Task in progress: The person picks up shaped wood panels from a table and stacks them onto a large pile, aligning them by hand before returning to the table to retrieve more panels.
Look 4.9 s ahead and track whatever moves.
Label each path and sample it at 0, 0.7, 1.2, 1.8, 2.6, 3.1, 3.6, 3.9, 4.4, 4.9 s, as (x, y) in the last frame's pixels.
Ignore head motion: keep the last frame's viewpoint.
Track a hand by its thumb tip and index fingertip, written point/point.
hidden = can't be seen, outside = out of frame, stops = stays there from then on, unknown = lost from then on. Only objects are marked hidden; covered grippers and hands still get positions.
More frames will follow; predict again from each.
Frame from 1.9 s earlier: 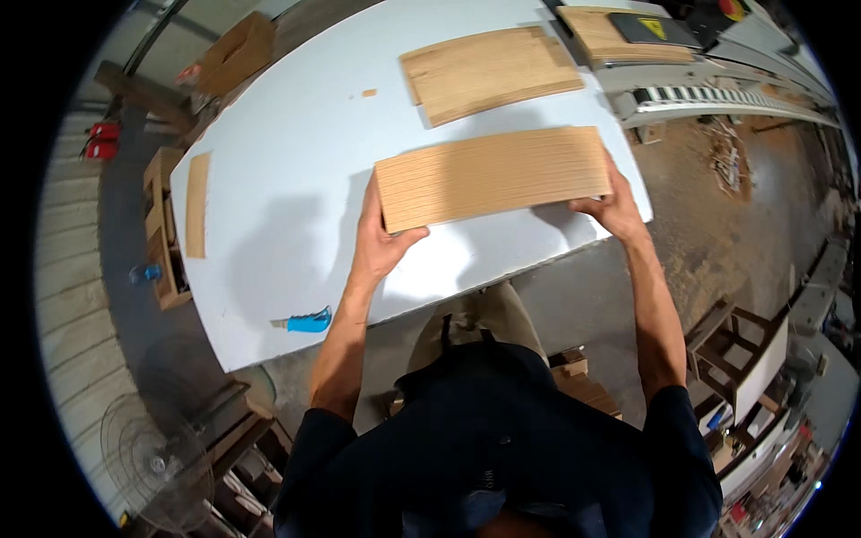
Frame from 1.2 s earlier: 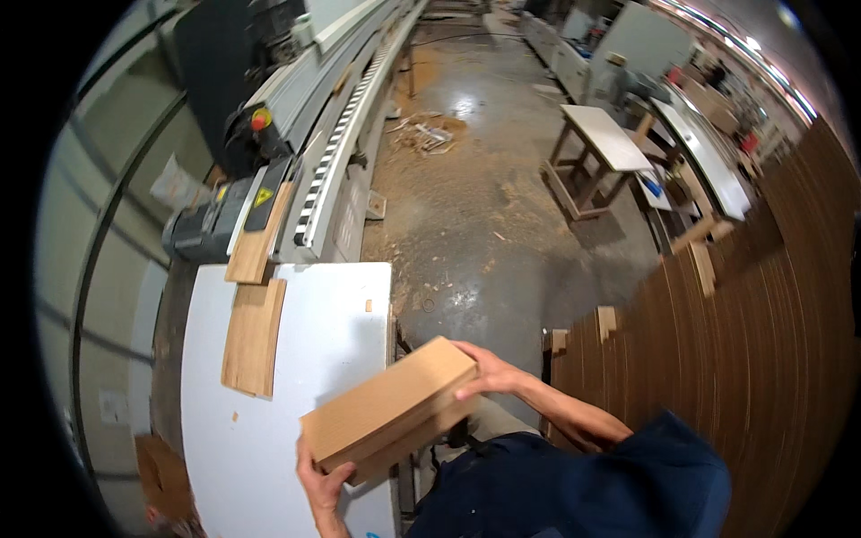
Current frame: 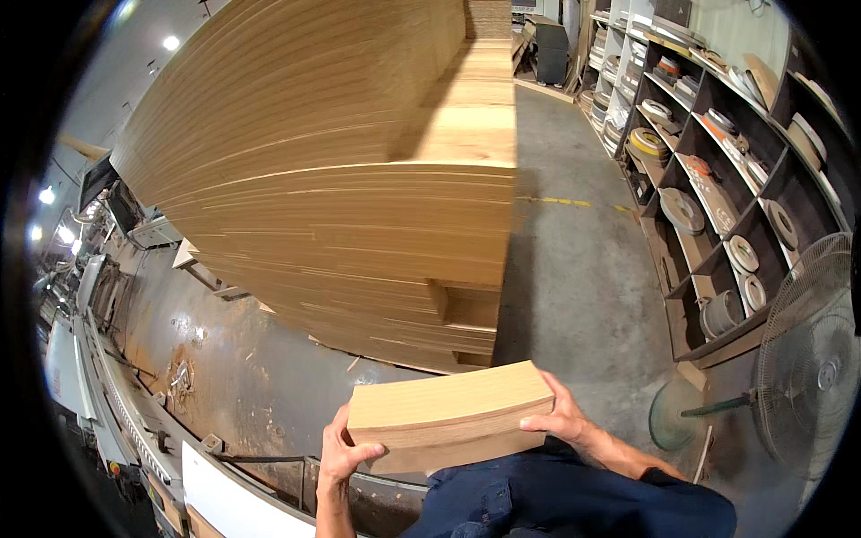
thick stack of wood panels: (451, 414) (603, 144) (557, 72) (491, 48) (471, 51) (478, 39) (480, 34) (481, 34) (480, 38) (437, 60)
left hand: (384, 451)/(368, 407) (550, 130)/(449, 108) (517, 47)/(419, 77) (462, 26)/(424, 62) (418, 29)/(382, 78) (491, 75)/(443, 40) (492, 36)/(428, 44) (478, 21)/(415, 46) (462, 17)/(395, 59) (458, 13)/(394, 50)
right hand: (521, 425)/(526, 371) (689, 161)/(647, 131) (607, 62)/(567, 64) (503, 16)/(487, 27) (502, 10)/(477, 22) (500, 50)/(479, 18) (497, 48)/(482, 15) (499, 44)/(486, 11) (497, 26)/outside (497, 5)/(490, 9)

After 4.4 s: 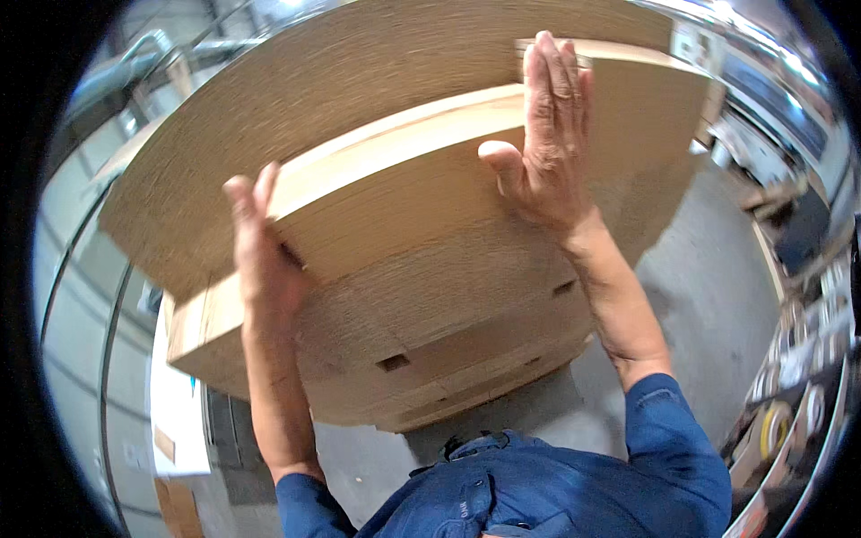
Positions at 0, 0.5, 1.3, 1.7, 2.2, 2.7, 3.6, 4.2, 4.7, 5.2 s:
thick stack of wood panels: (401, 182) (438, 167) (426, 167) (431, 164) (455, 159) (451, 166) (436, 173) (420, 186) (412, 195) (412, 195)
single wood panel: hidden hidden hidden hidden hidden hidden (423, 137) (414, 147) (417, 162) (529, 303)
left hand: (237, 189)/(277, 181) (221, 189)/(268, 173) (241, 206)/(254, 175) (241, 206)/(253, 176) (270, 207)/(266, 185) (307, 201)/(276, 174) (333, 222)/(295, 177) (336, 223)/(296, 181) (326, 251)/(272, 190) (317, 242)/(293, 185)
right hand: (483, 158)/(533, 52) (716, 107)/(715, 111) (709, 99)/(687, 93) (708, 102)/(685, 93) (707, 100)/(679, 97) (707, 101)/(684, 98) (628, 131)/(667, 88) (553, 142)/(546, 116) (573, 174)/(565, 157) (683, 308)/(711, 294)

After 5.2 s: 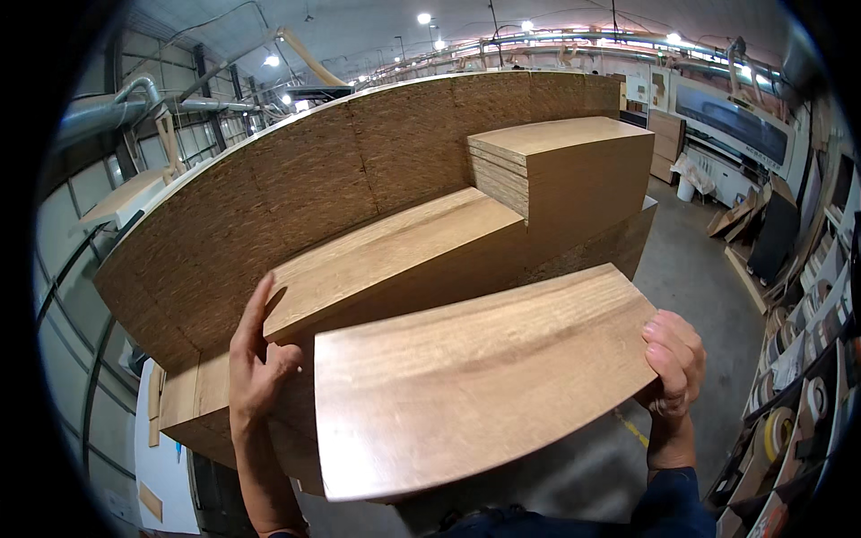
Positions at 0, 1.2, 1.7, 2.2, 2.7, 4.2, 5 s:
thick stack of wood panels: (397, 266) (397, 266) (397, 266) (397, 266) (394, 264) (381, 260) (388, 290)
single wood panel: (484, 379) (413, 311) (368, 246) (351, 250) (389, 226) stops
left hand: (296, 335)/(273, 281) (222, 492)/(199, 336) (282, 308)/(278, 272) (246, 284)/(254, 244) (210, 297)/(240, 261) (323, 343)/(284, 328) (515, 267)/(453, 193)
right hand: (626, 364)/(649, 348) (561, 279)/(560, 267) (435, 240)/(448, 185) (392, 247)/(417, 175) (667, 143)/(661, 132) (647, 175)/(631, 188) (631, 188)/(654, 170)

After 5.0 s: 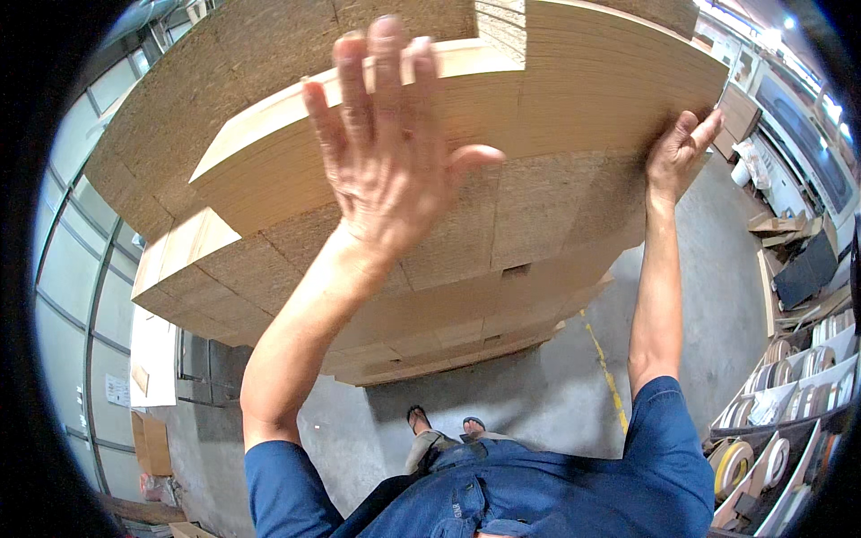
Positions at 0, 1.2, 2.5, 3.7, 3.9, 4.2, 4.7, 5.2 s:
thinner stack of wood panels: hidden (120, 302) (149, 288) (145, 270) (152, 264) (160, 256) (165, 261) (170, 267)
single wood panel: hidden (121, 328) (151, 303) (161, 300) (161, 300) (161, 300) (161, 300) (167, 284)
left hand: (500, 154)/(421, 42) (264, 466)/(260, 462) (173, 266)/(161, 265) (175, 308)/(161, 299) (182, 299)/(167, 291) (191, 285)/(176, 277) (191, 285)/(176, 279) (174, 291)/(161, 286)
right hand: (687, 118)/(720, 116) (247, 427)/(240, 410) (219, 285)/(226, 284) (179, 271)/(181, 266) (185, 261)/(188, 258) (179, 275)/(176, 267) (188, 237)/(190, 228) (175, 261)/(171, 252)

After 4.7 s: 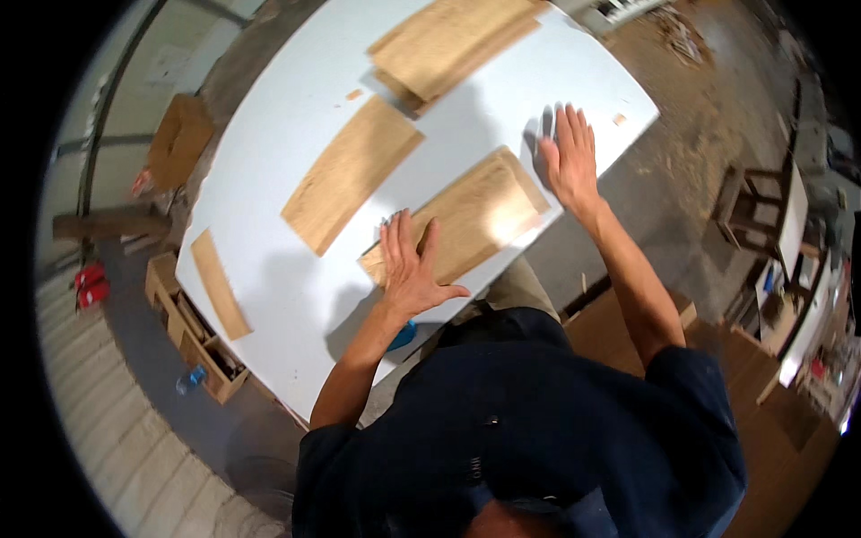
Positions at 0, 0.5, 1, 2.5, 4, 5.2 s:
thinner stack of wood panels: (455, 222) (454, 248) (458, 218) (453, 227) (463, 224) (464, 223)
single wood panel: (350, 172) (396, 193) hidden hidden hidden hidden
single wood panel: hidden hidden (451, 33) (451, 32) (469, 211) hidden
left hand: (464, 293)/(434, 218) (408, 243)/(375, 183) (465, 250)/(432, 192) (440, 104)/(398, 55) (460, 256)/(431, 192) (450, 279)/(408, 219)
right hand: (541, 142)/(561, 112) (480, 236)/(487, 187) (539, 133)/(558, 102) (552, 166)/(570, 142) (550, 120)/(567, 98) (537, 120)/(550, 101)

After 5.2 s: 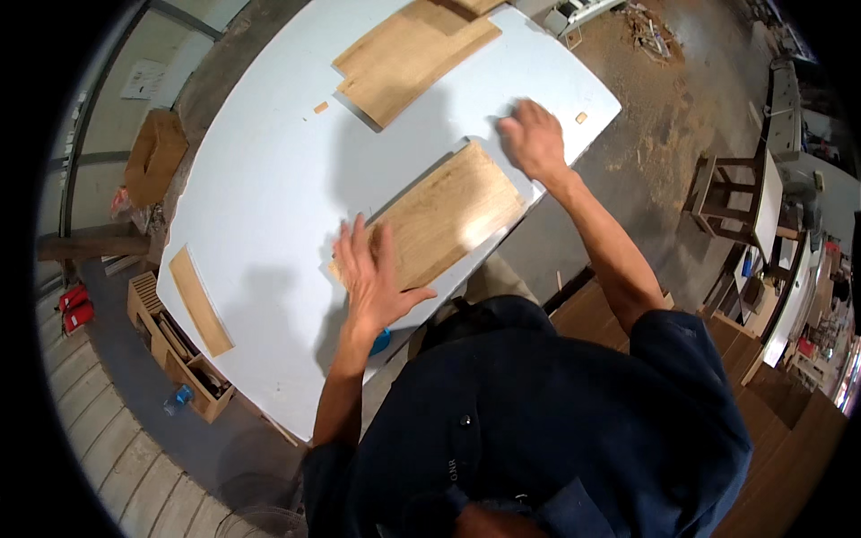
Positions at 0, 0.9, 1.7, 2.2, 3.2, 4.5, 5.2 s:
thinner stack of wood panels: (433, 226) (390, 199) (392, 193) (403, 264) (426, 480) outside outside
left hand: (422, 282)/(379, 224) (341, 251)/(306, 226) (334, 249)/(304, 217) (325, 301)/(311, 267) (407, 467)/(435, 446) outside outside
right hand: (502, 123)/(516, 104) (465, 197)/(482, 135) (472, 199)/(477, 137) (478, 293)/(505, 230) (415, 512)/(442, 502) outside outside

